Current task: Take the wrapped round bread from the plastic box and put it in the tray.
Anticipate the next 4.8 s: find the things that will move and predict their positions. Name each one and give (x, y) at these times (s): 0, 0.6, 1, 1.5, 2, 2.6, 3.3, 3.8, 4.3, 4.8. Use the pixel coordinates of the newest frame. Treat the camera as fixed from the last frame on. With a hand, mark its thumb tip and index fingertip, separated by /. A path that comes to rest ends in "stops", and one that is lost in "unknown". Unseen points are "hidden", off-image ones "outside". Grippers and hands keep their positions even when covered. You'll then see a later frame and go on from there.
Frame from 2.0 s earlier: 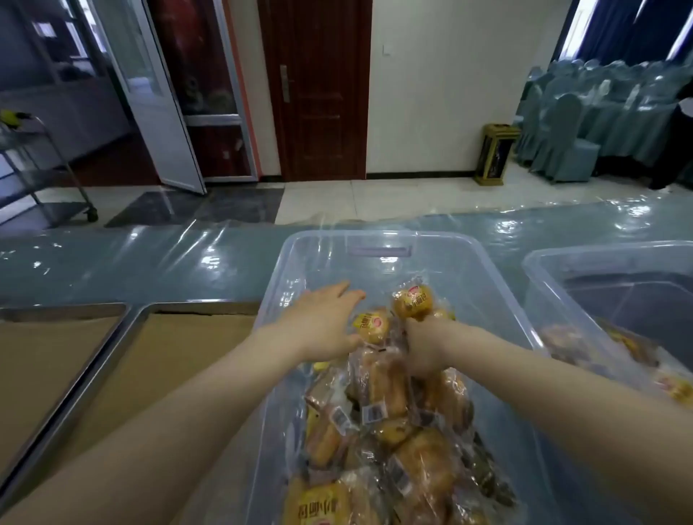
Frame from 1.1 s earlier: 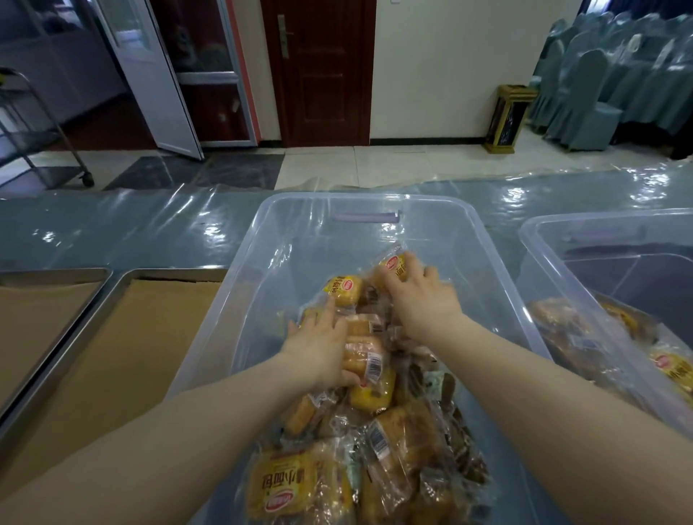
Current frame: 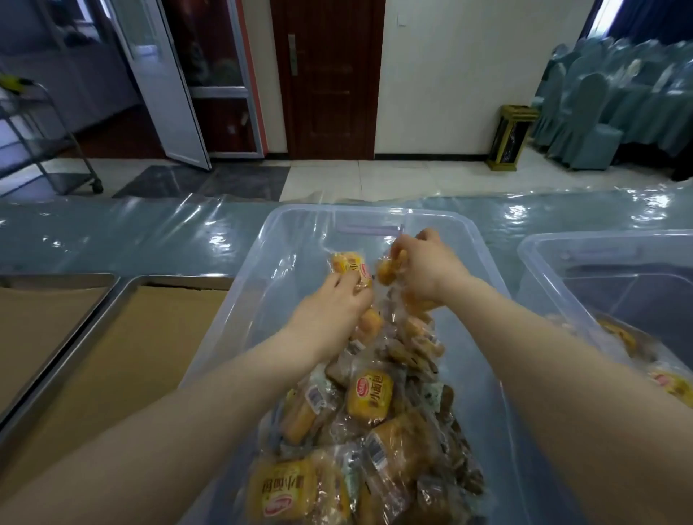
bunch of wrapped round buns with yellow label: (356, 292) outside outside (55, 452) outside outside outside outside stops
bunch of wrapped round golden buns: (401, 281) (136, 277) (21, 435) (113, 470) outside outside outside outside stops
left hand: (339, 312)/(363, 291) (28, 397)/outside outside (21, 508)/(40, 454) outside outside outside outside outside (28, 392)/(46, 330)
right hand: (408, 271)/(393, 255) (109, 250)/(95, 213) outside (102, 471)/(90, 456) outside outside outside outside outside (274, 446)/(259, 409)

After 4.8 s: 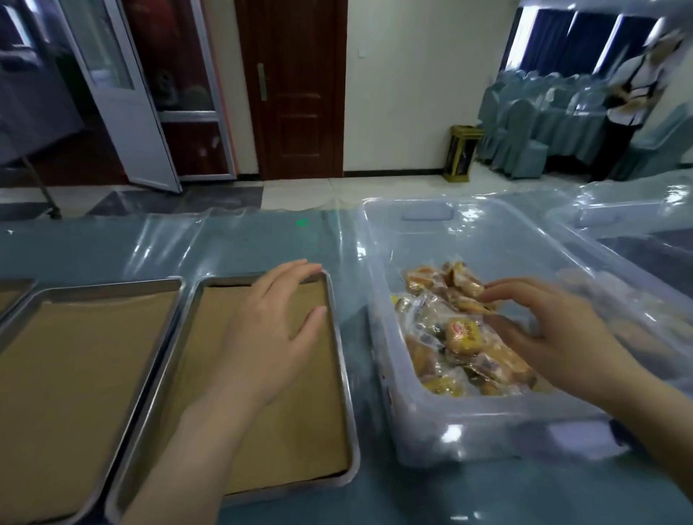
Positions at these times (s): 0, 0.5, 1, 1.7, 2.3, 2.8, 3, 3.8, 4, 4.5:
bunch of wrapped round buns with yellow label: (422, 355) (422, 355) (422, 355) (422, 355) (425, 365) (402, 296) (414, 269) (162, 359) outside outside
bunch of wrapped round golden buns: (460, 281) (460, 281) (460, 281) (461, 283) (455, 283) (444, 277) (449, 256) (255, 323) (27, 443) outside
left hand: (322, 304)/(325, 261) (453, 327)/(428, 269) (448, 338)/(425, 279) (476, 357)/(462, 306) (428, 364)/(432, 349) (425, 299)/(432, 279) (431, 271)/(437, 250) (160, 396)/(138, 357) outside outside
right hand: (486, 323)/(472, 301) (507, 370)/(453, 299) (498, 408)/(438, 343) (465, 321)/(458, 279) (472, 303)/(455, 286) (466, 277)/(453, 262) (466, 253)/(450, 234) (262, 336)/(231, 290) (25, 462)/outside outside

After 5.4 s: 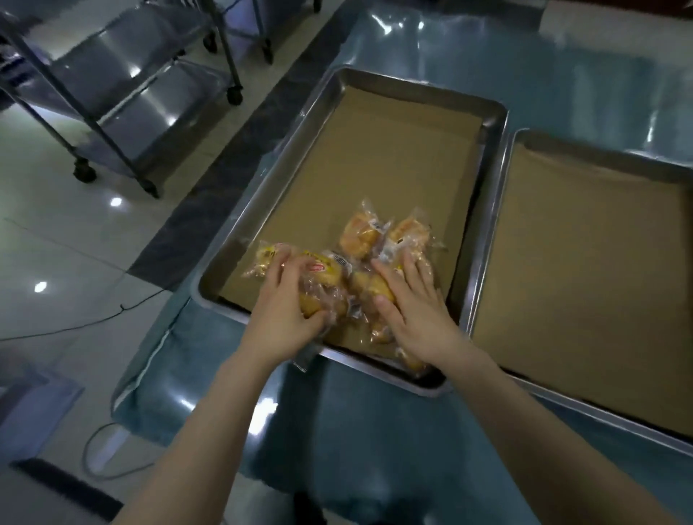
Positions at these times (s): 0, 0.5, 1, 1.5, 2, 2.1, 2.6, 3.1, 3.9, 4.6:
bunch of wrapped round buns with yellow label: (317, 284) (329, 256) (327, 224) stops
bunch of wrapped round golden buns: (384, 305) (396, 282) (411, 254) stops
left hand: (329, 314)/(314, 257) (341, 259)/(308, 194) (401, 302)/(404, 230) outside outside outside outside outside outside unknown
right hand: (376, 294)/(376, 258) (374, 262)/(399, 222) (431, 295)/(449, 234) outside outside outside outside outside outside unknown

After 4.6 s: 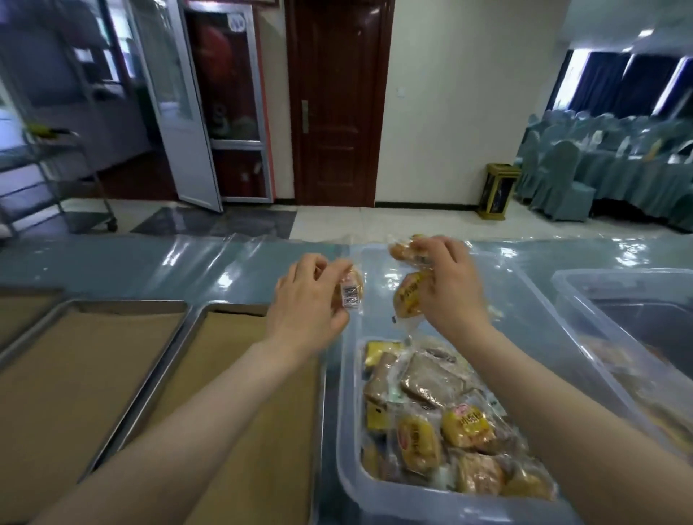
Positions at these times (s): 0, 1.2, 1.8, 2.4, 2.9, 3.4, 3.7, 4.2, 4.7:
wrapped round bun with barcode: (346, 288) outside outside outside outside outside outside hidden hidden
pair of wrapped round buns with yellow label: (412, 277) outside outside outside outside outside outside hidden hidden
left hand: (342, 307)/(345, 264) outside outside outside outside outside outside (158, 390)/(163, 341) (356, 378)/(360, 331)
right hand: (432, 277)/(416, 242) outside outside outside outside outside (23, 455)/(37, 407) (256, 385)/(244, 349) (455, 402)/(438, 361)

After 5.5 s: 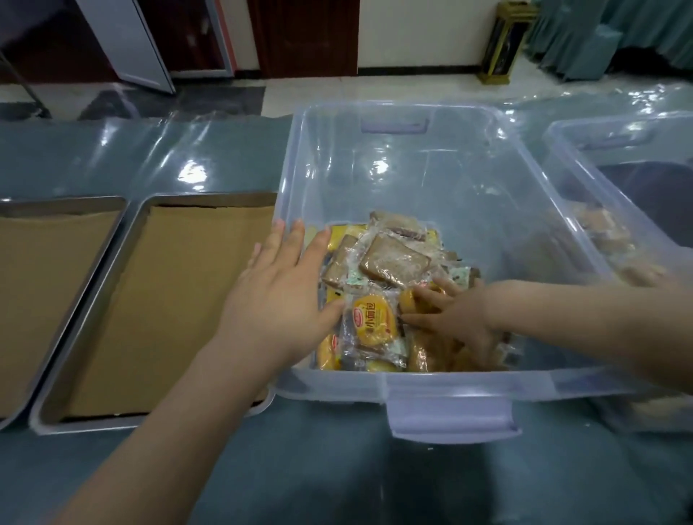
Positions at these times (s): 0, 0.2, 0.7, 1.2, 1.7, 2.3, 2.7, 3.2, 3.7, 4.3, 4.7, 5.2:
wrapped round buns with yellow printed label: (371, 320) (371, 320) (371, 320) (371, 325) (353, 321) (384, 279) (391, 210) outside outside outside outside outside
bunch of three wrapped golden buns: (435, 330) (433, 333) (445, 327) (440, 290) (443, 292) (450, 258) (462, 191) (71, 247) outside outside outside outside
left hand: (346, 288)/(323, 210) (347, 289)/(328, 213) (344, 293)/(329, 223) (375, 318)/(386, 286) (326, 345)/(381, 303) (371, 280)/(401, 265) (357, 232)/(407, 186) outside outside outside outside outside
right hand: (477, 363)/(399, 312) (456, 362)/(389, 323) (435, 325)/(409, 314) (437, 259)/(417, 248) (439, 271)/(411, 253) (452, 243)/(437, 228) (472, 183)/(466, 162) (113, 233)/(84, 198) outside outside outside outside

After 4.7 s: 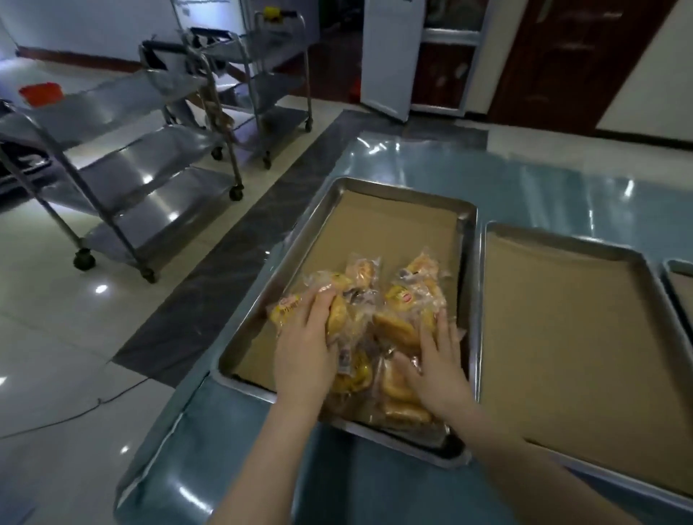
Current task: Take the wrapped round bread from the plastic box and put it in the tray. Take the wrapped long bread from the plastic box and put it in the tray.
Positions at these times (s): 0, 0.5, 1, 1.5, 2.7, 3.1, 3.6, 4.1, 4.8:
bunch of three wrapped golden buns: (406, 352) (408, 347) (432, 359) (432, 359) hidden hidden hidden hidden hidden
left hand: (333, 335)/(334, 284) (371, 352)/(364, 294) (485, 404)/(491, 337) outside outside outside outside outside outside
right hand: (394, 351)/(416, 308) (390, 362)/(401, 330) (512, 374)/(505, 338) outside outside outside outside outside outside

